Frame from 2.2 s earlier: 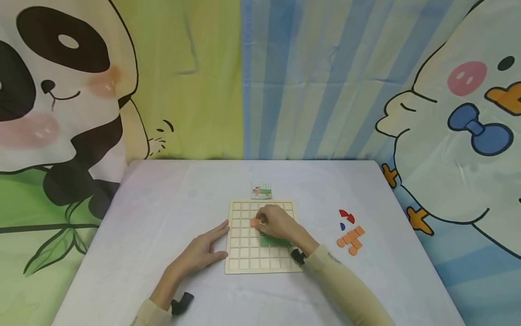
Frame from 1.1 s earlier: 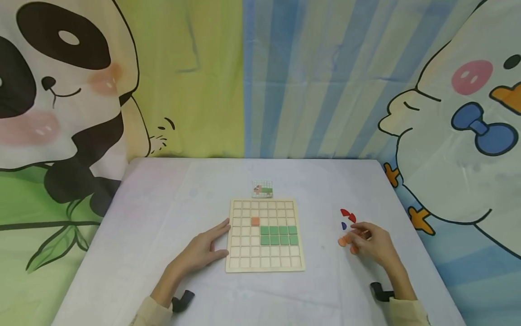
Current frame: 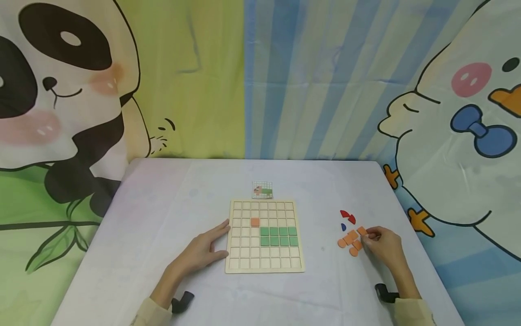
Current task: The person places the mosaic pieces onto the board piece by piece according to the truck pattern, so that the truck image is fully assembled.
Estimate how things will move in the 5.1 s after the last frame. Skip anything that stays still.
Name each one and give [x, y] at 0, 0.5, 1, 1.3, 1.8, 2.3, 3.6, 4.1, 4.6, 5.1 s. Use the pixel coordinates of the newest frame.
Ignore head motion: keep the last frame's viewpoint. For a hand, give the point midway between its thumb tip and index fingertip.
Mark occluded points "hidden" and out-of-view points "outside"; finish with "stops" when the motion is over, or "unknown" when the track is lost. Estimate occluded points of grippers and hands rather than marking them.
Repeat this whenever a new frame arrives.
orange square tile: [362, 232] [355, 226] [300, 226] [275, 229] [257, 231] stops
right hand: [365, 238] [355, 231] [303, 230] [275, 232] [258, 233] [256, 234] [323, 233] [358, 249] [361, 249] [364, 249]

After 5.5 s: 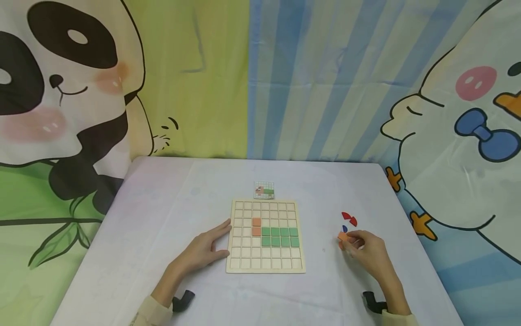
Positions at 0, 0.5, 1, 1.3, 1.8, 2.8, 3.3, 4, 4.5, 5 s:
orange square tile: [343, 236] [279, 240] [257, 243] stops
orange square tile: [354, 237] [354, 237] [354, 237] [354, 237] [354, 237] [355, 237] [355, 237] [357, 234] [316, 232] [258, 240]
right hand: [344, 242] [280, 244] [257, 245] [255, 243] [258, 243] [357, 241] [356, 240] [358, 239] [318, 237] [259, 245]

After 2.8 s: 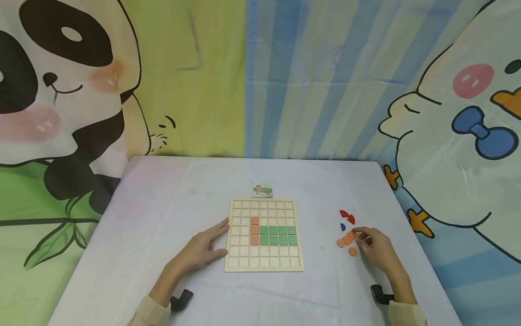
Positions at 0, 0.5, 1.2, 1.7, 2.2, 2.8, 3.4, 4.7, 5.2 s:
orange square tile: [353, 235] [353, 235] [355, 232] [315, 231] [256, 239] [244, 240] stops
right hand: [355, 239] [354, 238] [356, 238] [316, 235] [257, 243] [244, 242] [246, 242] [349, 244] [348, 239]

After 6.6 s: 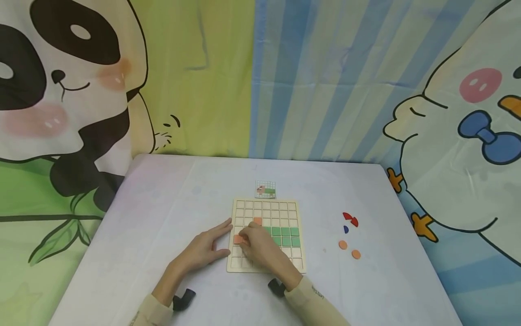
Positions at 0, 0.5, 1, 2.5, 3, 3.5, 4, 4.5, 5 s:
red quarter-circle tile: [347, 216] [347, 216] [347, 216] [346, 215] [327, 211] [276, 218] [252, 220] [248, 222] [248, 222]
right hand: [237, 241] [237, 241] [308, 218] [346, 220] [325, 214] [274, 221] [250, 222] stops

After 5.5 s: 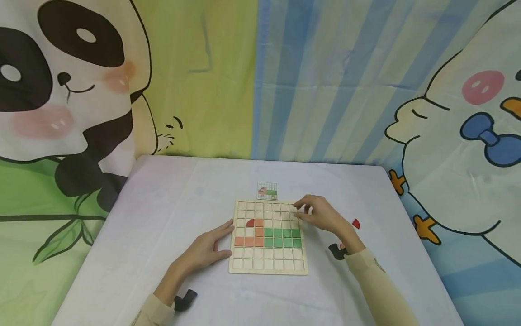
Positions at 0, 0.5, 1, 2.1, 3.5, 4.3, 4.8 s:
red quarter-circle tile: [356, 224] [357, 223] [356, 222] [307, 214] [240, 232] stops
right hand: [293, 213] [351, 224] [356, 227] [303, 218] [240, 231] [272, 219] [341, 231]

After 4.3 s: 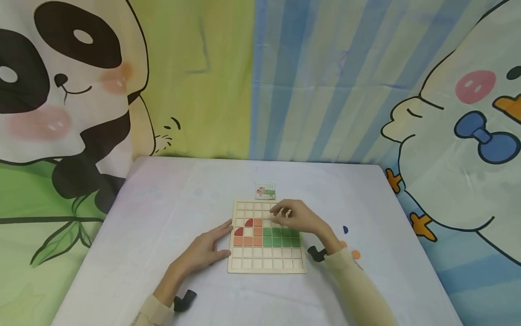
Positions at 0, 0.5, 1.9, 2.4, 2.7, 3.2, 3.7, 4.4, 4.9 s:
blue semicircle tile: [345, 230] [344, 228] [342, 228] [339, 227] [338, 227] [325, 222] [278, 225] [247, 234] [247, 234]
right hand: [270, 219] [339, 230] [348, 233] [339, 229] [339, 231] [327, 226] [279, 229] [248, 237] [244, 234]

